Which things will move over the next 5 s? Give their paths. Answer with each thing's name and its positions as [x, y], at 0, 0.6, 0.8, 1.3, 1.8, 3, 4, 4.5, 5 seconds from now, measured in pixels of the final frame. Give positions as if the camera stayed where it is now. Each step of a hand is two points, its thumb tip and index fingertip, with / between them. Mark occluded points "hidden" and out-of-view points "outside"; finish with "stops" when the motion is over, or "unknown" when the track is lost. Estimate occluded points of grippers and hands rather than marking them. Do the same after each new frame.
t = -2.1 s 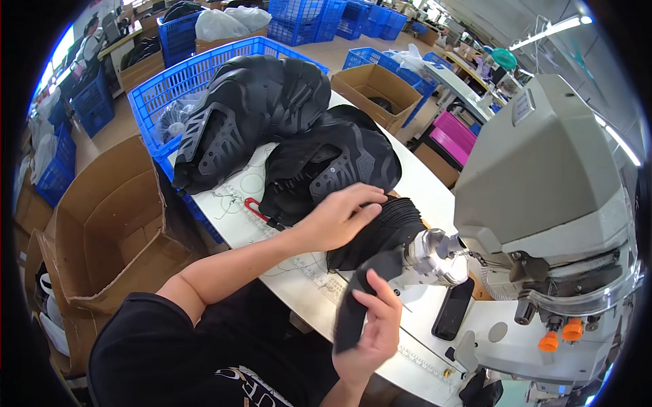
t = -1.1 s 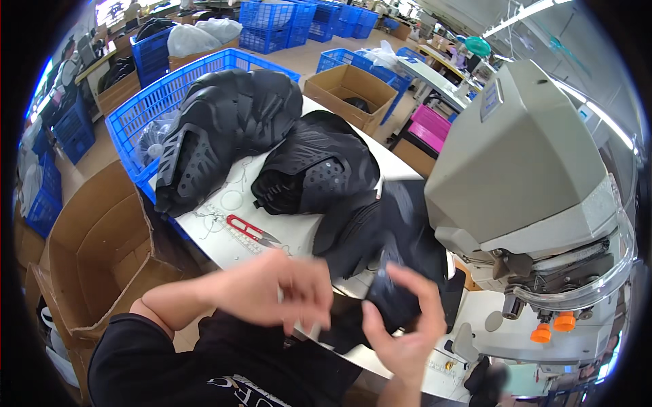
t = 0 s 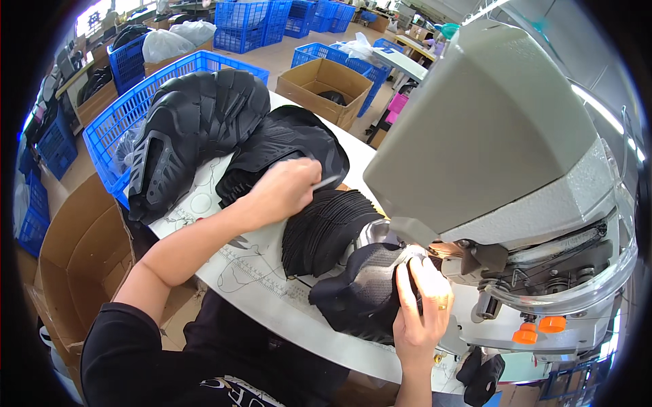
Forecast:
black shoe upper: [367, 290] [370, 307] [365, 300] [365, 300] [368, 303] [369, 294] [379, 292] [379, 292] [385, 292]
curved black toe strip: [318, 183] [383, 272] [361, 254] [366, 251] [364, 252] [325, 269] [339, 280] [344, 281] [349, 286]
left hand: [307, 189]/[311, 180] [351, 290]/[376, 265] [348, 284]/[373, 258] [351, 286]/[371, 262] [353, 284]/[368, 259] [320, 249]/[374, 252] [350, 257]/[378, 253] [340, 255]/[372, 253] [347, 258]/[373, 253]
right hand: [408, 294]/[400, 273] [393, 302]/[394, 287] [394, 297]/[395, 278] [394, 295]/[394, 277] [398, 292]/[399, 273] [405, 291]/[403, 272] [407, 296]/[406, 277] [407, 296]/[405, 278] [419, 303]/[410, 279]

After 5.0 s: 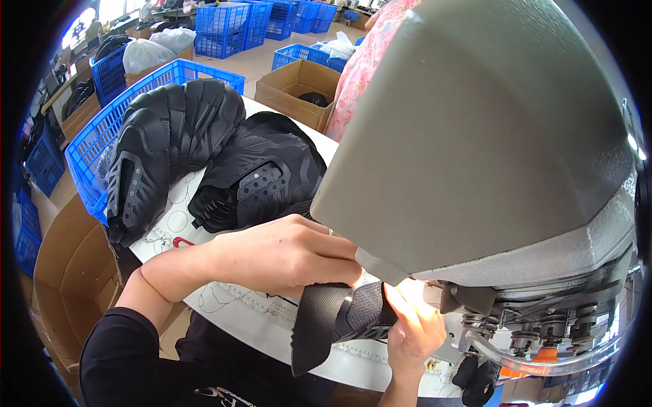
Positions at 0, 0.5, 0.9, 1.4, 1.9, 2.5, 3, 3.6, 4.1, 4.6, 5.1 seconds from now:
black shoe upper: [365, 310] [379, 307] [391, 305] [374, 322] [393, 299] [397, 289] [396, 289] [393, 306] [401, 287] [401, 286] [393, 305]
curved black toe strip: [318, 315] [339, 328] [363, 334] [389, 308] [361, 334] [372, 331] [385, 335] [400, 294] [391, 334] [395, 328] [395, 308]
left hand: [320, 279]/[347, 274] [336, 289]/[350, 281] [340, 289]/[353, 285] [350, 281]/[365, 270] [344, 288]/[360, 282] [343, 290]/[360, 281] [345, 300]/[356, 293] [353, 286]/[362, 269] [351, 299]/[357, 294] [351, 295]/[357, 290] [357, 289]/[362, 277]
right hand: [404, 316]/[393, 293] [415, 297]/[405, 287] [407, 313]/[409, 292] [346, 327]/[363, 310] [355, 329]/[368, 314] [363, 333]/[376, 317] [380, 328]/[390, 314] [390, 328]/[392, 316] [386, 321]/[394, 311] [390, 320]/[395, 312] [403, 321]/[401, 309]

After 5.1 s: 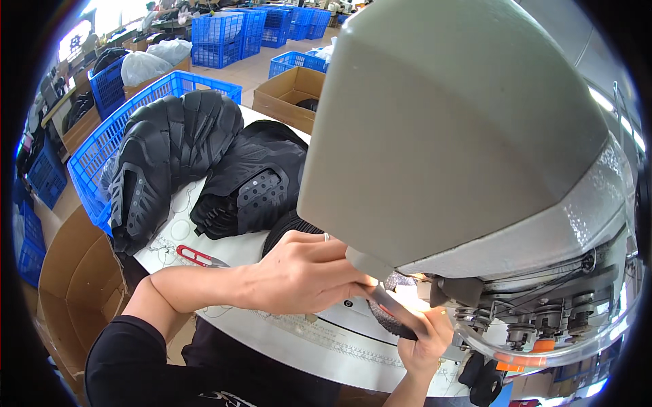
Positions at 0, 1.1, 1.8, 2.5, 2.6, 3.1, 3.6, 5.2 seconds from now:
black shoe upper: [392, 305] [378, 323] [372, 325] [368, 325] [368, 326] [366, 324] [367, 327] [368, 320]
curved black toe strip: [393, 307] [393, 324] [390, 324] [386, 322] [386, 323] [383, 322] [384, 322] [382, 315]
left hand: [355, 289]/[359, 278] [352, 299]/[362, 292] [350, 298]/[362, 289] [346, 296]/[365, 284] [345, 297]/[365, 284] [343, 294]/[363, 281] [345, 297]/[360, 285] [343, 293]/[368, 280]
right hand: [405, 321]/[402, 310] [394, 321]/[400, 312] [393, 323]/[397, 314] [386, 320]/[388, 314] [386, 321]/[386, 315] [383, 323]/[382, 313] [380, 331]/[383, 310] [380, 316]/[380, 308]

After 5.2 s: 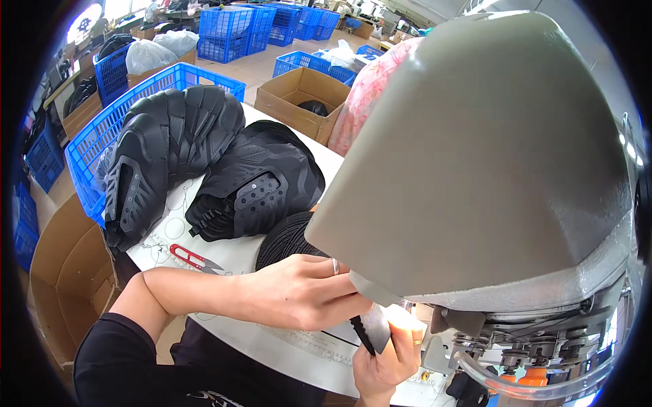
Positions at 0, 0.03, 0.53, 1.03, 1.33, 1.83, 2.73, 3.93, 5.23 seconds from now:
black shoe upper: [362, 332] [361, 331] [385, 340] [386, 339] [380, 345] [385, 337] [398, 313] [402, 317] [404, 324]
curved black toe strip: [376, 328] [376, 327] [370, 326] [370, 324] [370, 325] [369, 321] [369, 318] [371, 315] [374, 310]
right hand: [373, 327]/[373, 320] [373, 328]/[373, 321] [378, 337]/[374, 325] [381, 336]/[379, 334] [383, 338]/[381, 329] [377, 334]/[376, 327] [373, 339]/[369, 326] [359, 333]/[356, 326] [348, 330]/[351, 316]

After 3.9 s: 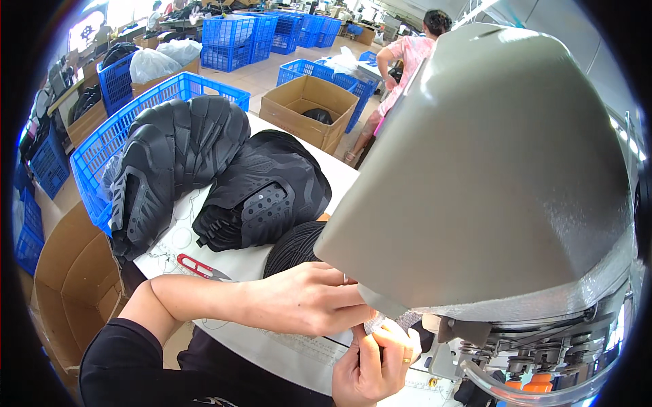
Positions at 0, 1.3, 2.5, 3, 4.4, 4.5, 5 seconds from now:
black shoe upper: [410, 326] [411, 332] [417, 329] [413, 328] [397, 321] [396, 322] [401, 325]
left hand: [342, 319]/[363, 307] [338, 316]/[359, 302] [339, 305]/[360, 293] [339, 305]/[359, 296] [332, 287]/[348, 279] [331, 282]/[341, 276] [341, 286]/[335, 282]
right hand: [367, 341]/[363, 335] [356, 339]/[359, 325] [360, 331]/[362, 323] [357, 329]/[358, 325] [393, 325]/[393, 317] [393, 322]/[393, 315] [391, 322]/[397, 321]

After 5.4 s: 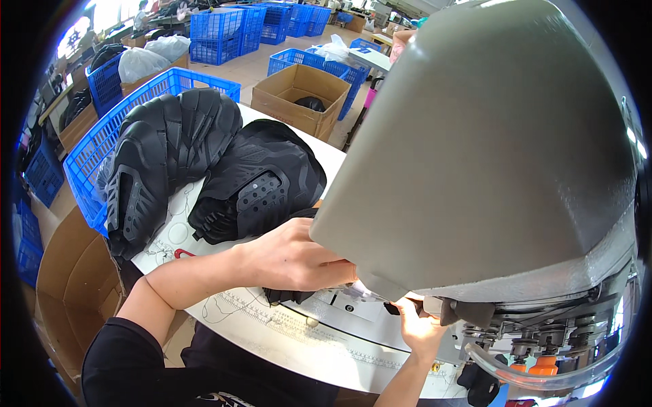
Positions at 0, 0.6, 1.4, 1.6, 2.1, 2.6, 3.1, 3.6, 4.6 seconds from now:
black shoe upper: [399, 305] [398, 307] [340, 367] [334, 368] [324, 377] [317, 363] [314, 360] [309, 363] [136, 198]
curved black toe strip: hidden hidden [382, 327] [373, 325] [359, 339] [351, 323] [350, 317] [345, 317] [114, 128]
left hand: [340, 270]/[343, 264] [336, 264]/[347, 256] [335, 334]/[357, 323] [340, 331]/[354, 318] [350, 327]/[347, 343] [343, 307]/[348, 326] [328, 300]/[338, 319] [309, 306]/[320, 318] [111, 188]/[104, 170]
right hand: [399, 299]/[404, 301] [400, 298]/[405, 296] [412, 360]/[425, 345] [401, 348]/[403, 339] [397, 337]/[372, 342] [391, 336]/[366, 340] [397, 337]/[366, 327] [393, 334]/[365, 334] [344, 325]/[340, 325]

